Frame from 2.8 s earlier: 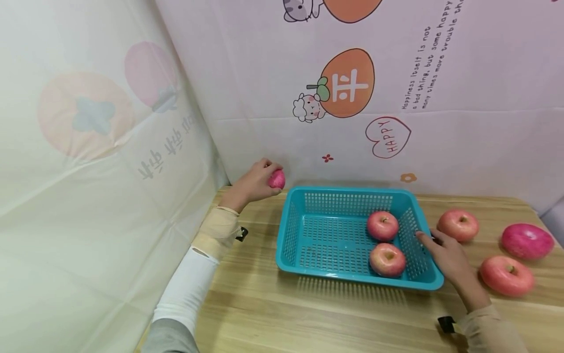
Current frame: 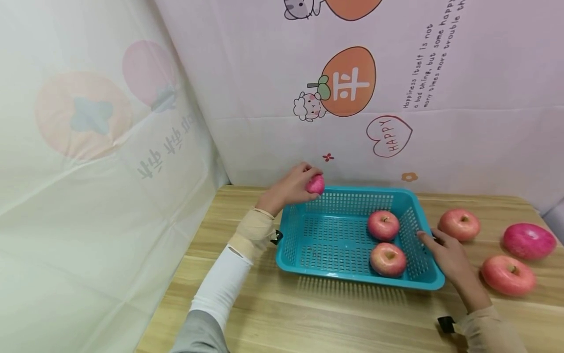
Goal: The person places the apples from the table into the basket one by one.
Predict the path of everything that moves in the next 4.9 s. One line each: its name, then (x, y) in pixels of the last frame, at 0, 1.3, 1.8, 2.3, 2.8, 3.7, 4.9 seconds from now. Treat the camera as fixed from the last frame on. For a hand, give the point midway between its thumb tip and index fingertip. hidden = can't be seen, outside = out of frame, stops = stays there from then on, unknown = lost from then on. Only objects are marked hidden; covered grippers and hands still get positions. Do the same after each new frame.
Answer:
magenta onion-like fruit: (314, 185) (333, 191) (338, 195) (342, 199) (346, 203) (351, 211) (354, 219)
left hand: (327, 186) (345, 194) (351, 196) (355, 200) (357, 204) (363, 213) (365, 222)

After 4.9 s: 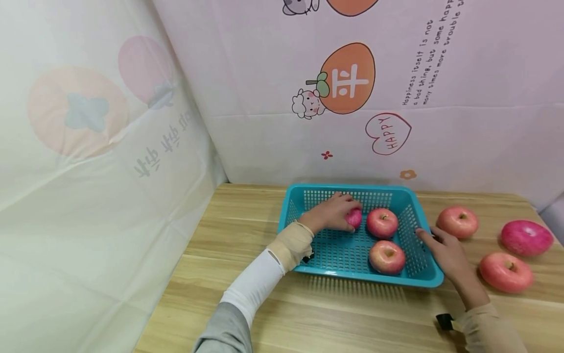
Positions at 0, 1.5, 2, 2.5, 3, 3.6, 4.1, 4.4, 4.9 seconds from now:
left hand: (364, 220) (365, 220) (362, 212) (352, 206) (334, 203) (326, 202) (314, 200) (305, 199) (295, 202)

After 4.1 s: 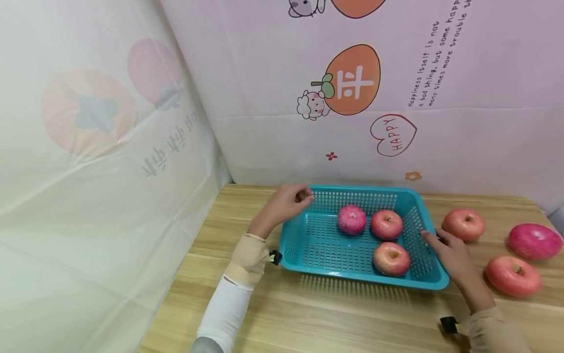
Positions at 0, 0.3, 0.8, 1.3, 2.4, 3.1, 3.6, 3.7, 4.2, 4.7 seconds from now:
left hand: (319, 200) (310, 199) (299, 202) (296, 207) (299, 218) (300, 217) (300, 216) (301, 216) (298, 220) (298, 220)
right hand: (430, 231) (431, 230) (431, 230) (431, 230) (431, 231) (432, 230) (435, 229) (439, 228) (463, 234) (496, 248)

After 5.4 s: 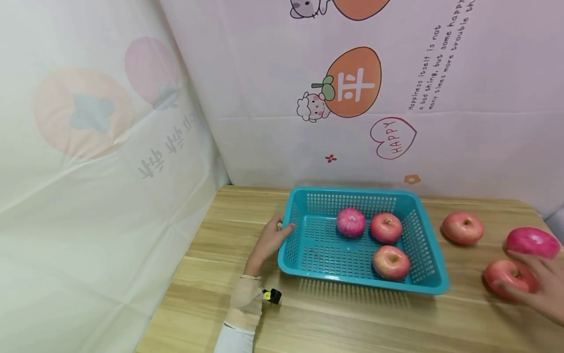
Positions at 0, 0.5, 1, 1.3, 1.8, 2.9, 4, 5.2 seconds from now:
pinkish-red apple: (511, 279) (506, 279) (504, 276) (504, 275) (501, 272) (491, 253) (459, 234) (440, 225)
right hand: (508, 262) (495, 264) (494, 267) (499, 269) (500, 268) (492, 253) (459, 234) (434, 227)

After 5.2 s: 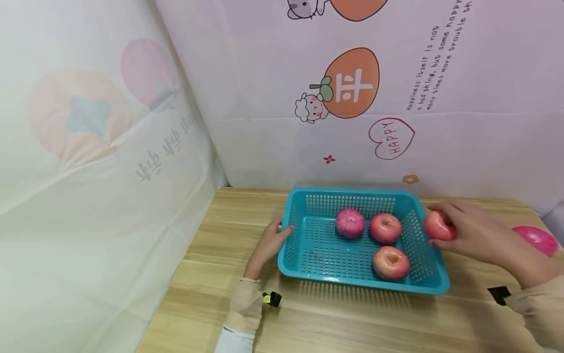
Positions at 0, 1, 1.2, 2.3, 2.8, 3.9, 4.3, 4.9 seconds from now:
pinkish-red apple: (441, 227) (419, 224) (414, 225) (381, 231) (373, 236) (364, 249) (360, 252) (356, 255)
right hand: (434, 227) (413, 226) (407, 227) (376, 235) (370, 238) (362, 254) (359, 256) (357, 260)

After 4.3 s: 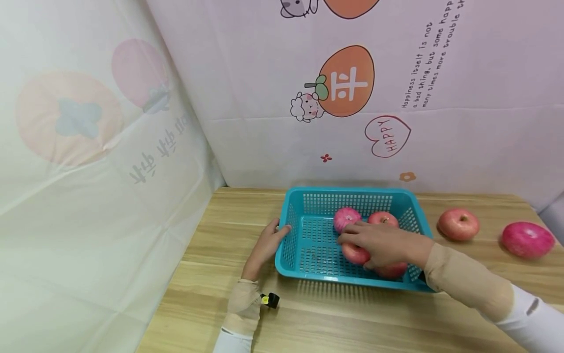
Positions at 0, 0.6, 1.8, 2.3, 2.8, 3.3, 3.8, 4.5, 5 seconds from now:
right hand: (356, 255) (354, 259) (350, 261) (350, 260) (350, 258) (357, 251) (370, 238) (393, 222) (406, 216)

